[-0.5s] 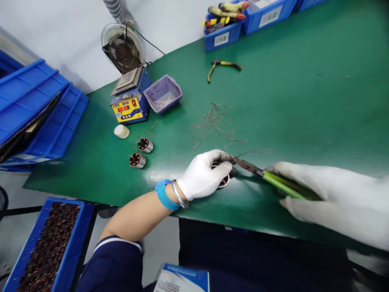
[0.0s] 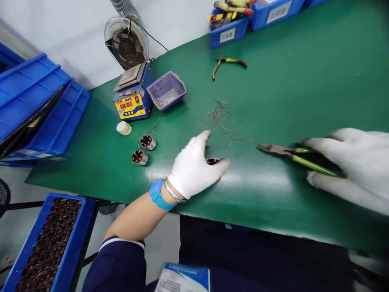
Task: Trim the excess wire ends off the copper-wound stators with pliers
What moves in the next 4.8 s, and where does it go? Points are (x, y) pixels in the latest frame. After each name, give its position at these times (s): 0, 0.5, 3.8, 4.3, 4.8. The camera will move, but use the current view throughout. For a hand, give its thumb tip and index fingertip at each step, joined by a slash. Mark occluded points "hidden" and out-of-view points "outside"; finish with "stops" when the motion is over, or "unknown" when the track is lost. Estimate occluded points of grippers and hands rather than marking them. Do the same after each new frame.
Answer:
copper-wound stator: (211, 165) (222, 169) (222, 164) (221, 164) (225, 167)
left hand: (227, 163)/(211, 132) (231, 180)/(221, 134) (239, 170)/(213, 165) (238, 170)/(212, 164) (227, 158)/(215, 165)

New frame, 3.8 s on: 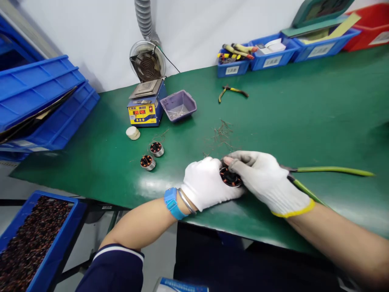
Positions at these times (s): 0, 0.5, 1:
left hand: (246, 184)/(221, 177) (244, 184)/(218, 175) (235, 171)/(222, 177)

